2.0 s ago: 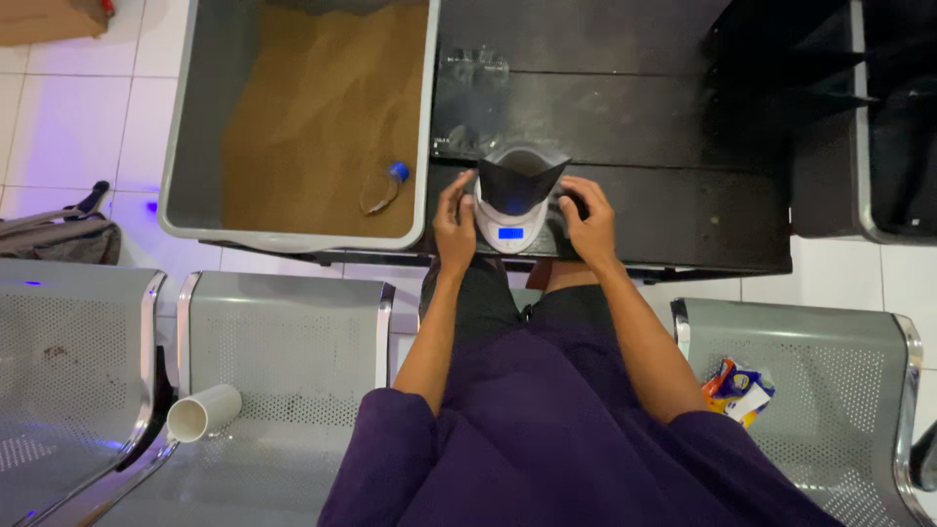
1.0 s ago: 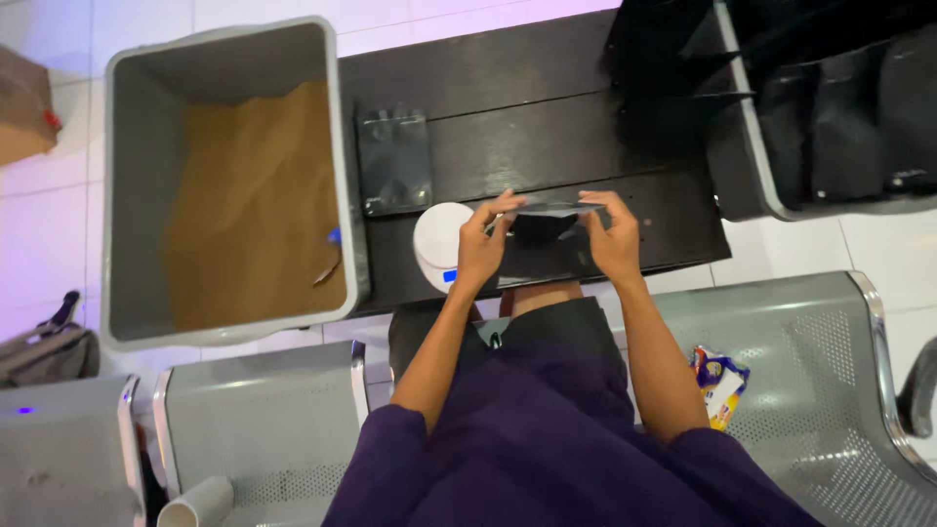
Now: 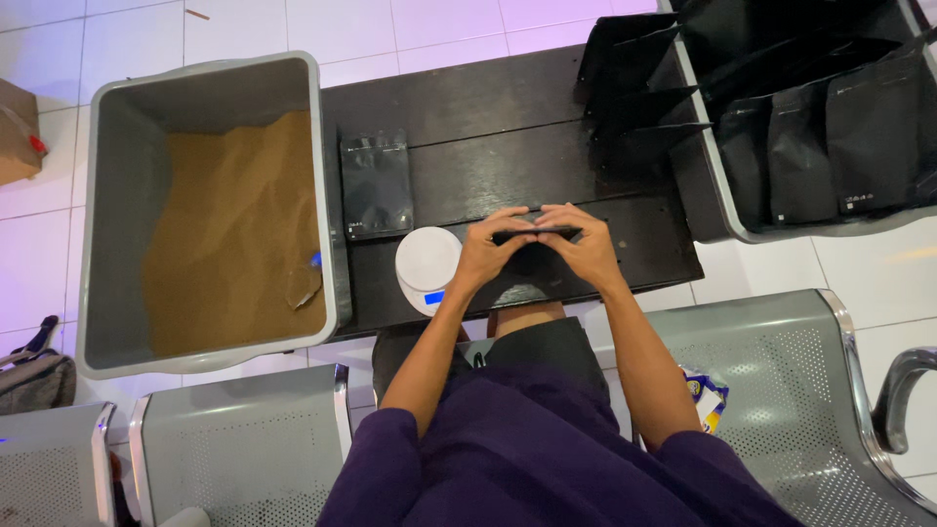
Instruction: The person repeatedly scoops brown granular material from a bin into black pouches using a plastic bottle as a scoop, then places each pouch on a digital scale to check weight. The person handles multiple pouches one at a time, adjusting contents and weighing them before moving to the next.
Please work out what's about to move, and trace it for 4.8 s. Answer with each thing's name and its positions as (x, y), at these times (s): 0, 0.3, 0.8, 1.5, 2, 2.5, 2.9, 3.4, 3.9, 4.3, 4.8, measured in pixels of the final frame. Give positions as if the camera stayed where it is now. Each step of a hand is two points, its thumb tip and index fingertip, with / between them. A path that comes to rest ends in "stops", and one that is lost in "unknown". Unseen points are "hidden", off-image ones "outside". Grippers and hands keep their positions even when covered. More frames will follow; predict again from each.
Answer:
black stand-up pouch: (534, 239) (534, 241) (535, 242) (540, 246) (540, 253) (580, 242) (584, 251) (602, 205) (648, 173) (635, 170) (635, 170)
black stand-up pouch: (376, 184) (376, 184) (376, 184) (376, 184) (376, 184) (376, 184) (376, 184) (376, 184) (376, 184) (376, 184) (357, 180)
left hand: (535, 237)/(534, 229) (535, 235)/(532, 229) (522, 234)/(529, 223) (536, 235)/(535, 227) (542, 246)/(536, 219) (584, 232)/(583, 224) (565, 233)/(581, 225) (590, 217)/(579, 211) (632, 187)/(620, 156) (481, 207)/(469, 187) (359, 293)/(355, 279)
right hand: (533, 235)/(538, 229) (535, 234)/(541, 228) (551, 231)/(551, 231) (548, 231)/(543, 231) (551, 274)/(564, 239) (587, 232)/(590, 227) (607, 232)/(591, 243) (616, 223)/(629, 207) (651, 200)/(678, 181) (492, 204)/(495, 175) (367, 232)/(354, 200)

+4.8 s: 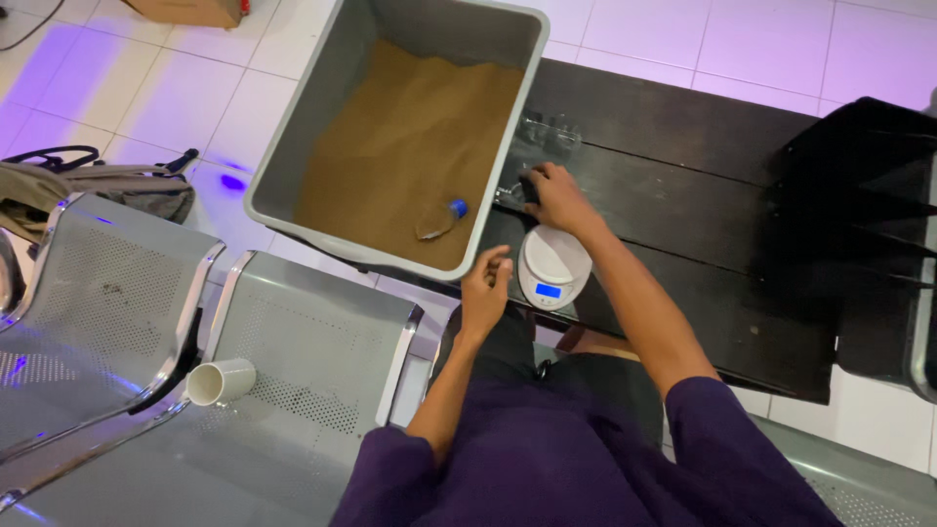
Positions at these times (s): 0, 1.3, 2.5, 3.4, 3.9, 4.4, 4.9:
black stand-up pouch: (539, 158) (633, 213) (617, 199) (639, 191) (666, 221) (671, 244) (666, 253)
left hand: (505, 262)/(505, 247) (583, 213)/(563, 183) (654, 241)/(648, 242) (655, 236)/(644, 241) (682, 241)/(681, 229) (628, 197)/(624, 180) (621, 197)/(617, 183)
right hand: (524, 209)/(527, 176) (706, 231)/(704, 227) (654, 242)/(659, 219) (682, 237)/(671, 240) (682, 265)/(686, 292) (693, 285)/(687, 293) (677, 284)/(696, 267)

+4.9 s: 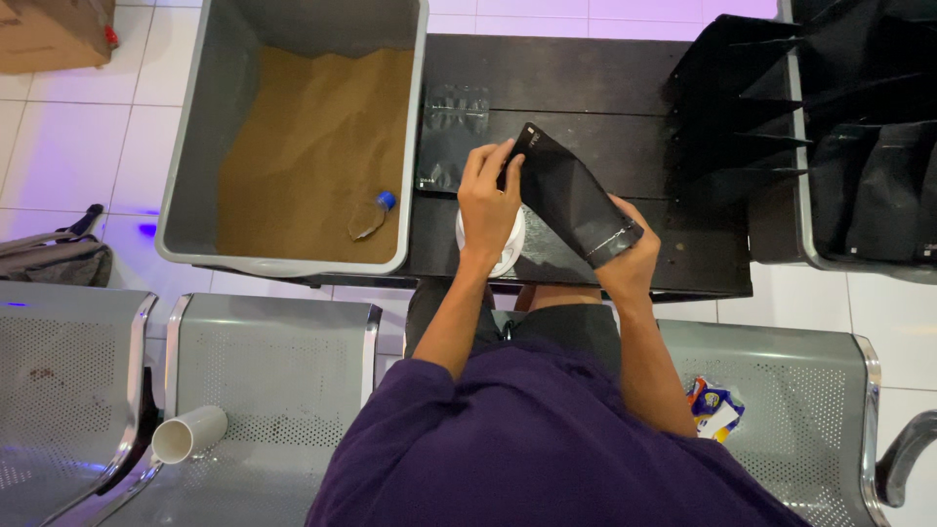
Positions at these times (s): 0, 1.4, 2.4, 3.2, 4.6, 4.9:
black stand-up pouch: (572, 196) (572, 195) (207, 195) (195, 200) (275, 166) (274, 158)
clear plastic bottle scoop with blue cap: (370, 215) (370, 215) (370, 215) (348, 131) (293, 107) (284, 110)
left hand: (519, 153)/(512, 140) (485, 181)/(487, 181) (239, 200)/(176, 190) (222, 201)/(162, 194) (323, 185)/(245, 144) (318, 179)/(240, 143)
right hand: (588, 223)/(601, 203) (599, 221)/(649, 112) (353, 181)/(338, 162) (349, 133)/(330, 114) (307, 102)/(275, 86) (284, 89)/(265, 95)

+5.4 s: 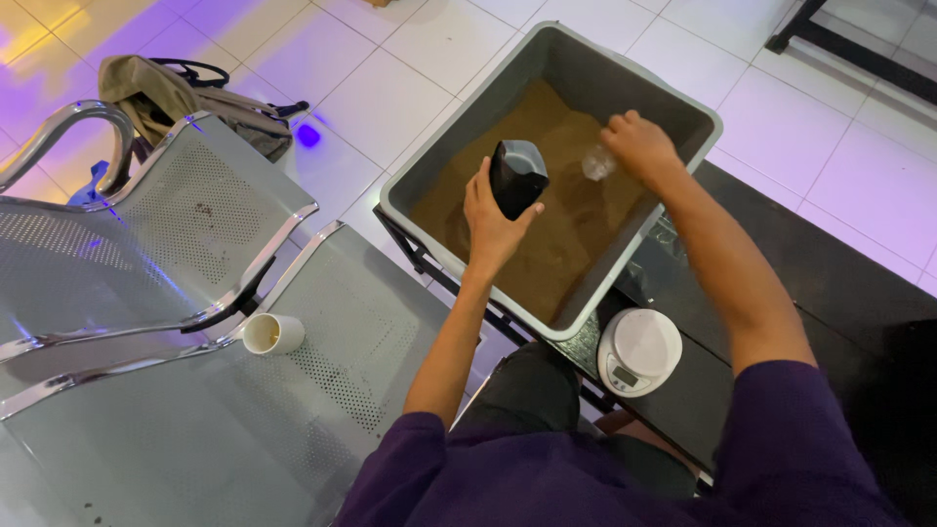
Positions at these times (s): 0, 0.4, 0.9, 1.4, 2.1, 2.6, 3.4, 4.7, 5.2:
black stand-up pouch: (517, 179) (511, 179) (530, 189) (539, 200) (509, 170) (510, 175) (541, 189) (514, 169) (526, 177)
clear plastic bottle scoop with blue cap: (600, 160) (529, 270) (623, 169) (571, 170) (577, 179) (563, 214) (563, 159) (596, 160) (556, 137)
left hand: (542, 207)/(486, 156) (539, 205)/(479, 157) (548, 223)/(505, 164) (554, 231)/(524, 170) (532, 194)/(479, 151) (535, 197)/(482, 153) (555, 221)/(522, 162) (537, 192)/(487, 147) (544, 202)/(509, 152)
right hand: (618, 147)/(609, 138) (544, 291)/(533, 280) (638, 183)/(633, 161) (609, 160)/(582, 158) (589, 175)/(587, 171) (580, 221)/(565, 203) (596, 160)/(569, 147) (613, 173)/(603, 146) (589, 139)/(570, 121)

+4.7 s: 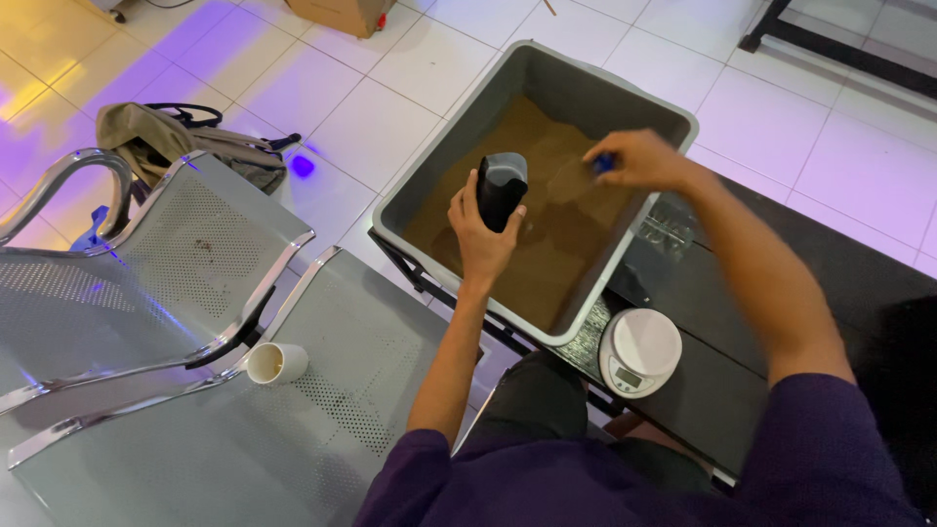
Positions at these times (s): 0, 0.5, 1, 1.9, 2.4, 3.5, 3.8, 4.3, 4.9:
black stand-up pouch: (501, 190) (513, 197) (510, 195) (510, 193) (512, 196) (515, 191) (615, 202) (782, 349) (777, 381)
clear plastic bottle scoop with blue cap: (581, 174) (539, 156) (574, 169) (595, 170) (542, 151) (534, 252) stops
left hand: (525, 211)/(472, 171) (533, 220)/(494, 174) (532, 219)/(487, 174) (532, 217)/(488, 173) (530, 217)/(491, 175) (536, 212)/(493, 164) (579, 207)/(579, 171) (760, 332)/(775, 325) (758, 363)/(762, 359)
right hand: (599, 187)/(586, 161) (571, 156)/(550, 141) (596, 156)/(580, 151) (617, 181)/(602, 160) (574, 154)/(555, 130) (540, 219)/(544, 212) (651, 219)/(651, 217) (814, 376)/(819, 373) (790, 405)/(793, 400)

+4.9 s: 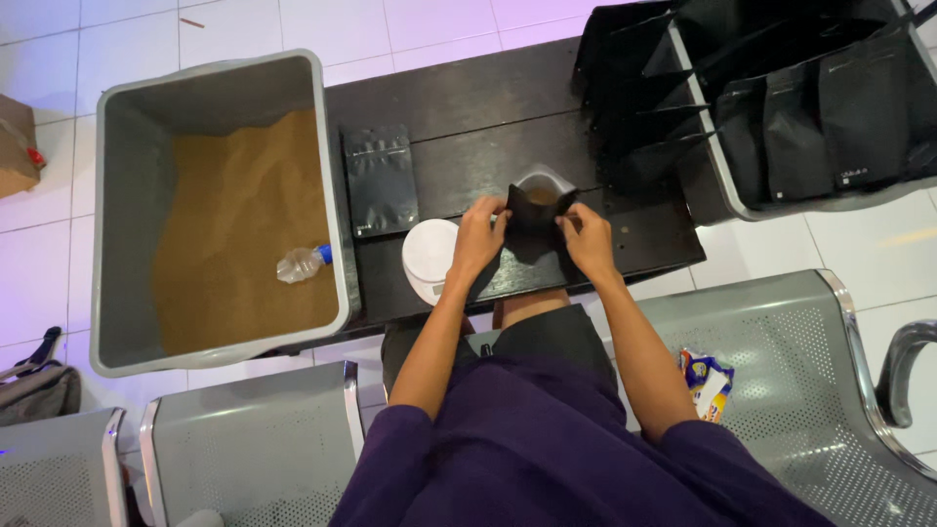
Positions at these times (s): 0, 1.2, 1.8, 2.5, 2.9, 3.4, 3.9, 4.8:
black stand-up pouch: (537, 212) (428, 248) (428, 248) (354, 245) (320, 243) (350, 235) (421, 243) (432, 248)
left hand: (510, 213)/(509, 209) (394, 285)/(395, 272) (386, 280)/(373, 262) (362, 259)/(370, 258) (356, 262)/(357, 259) (351, 266)/(347, 256) (389, 262)/(390, 255) (380, 278)/(380, 264)
right hand: (562, 220)/(560, 214) (479, 263)/(474, 250) (469, 263)/(466, 247) (391, 270)/(395, 224) (362, 258)/(349, 208) (398, 244)/(396, 223) (447, 249)/(450, 245) (473, 259)/(468, 246)

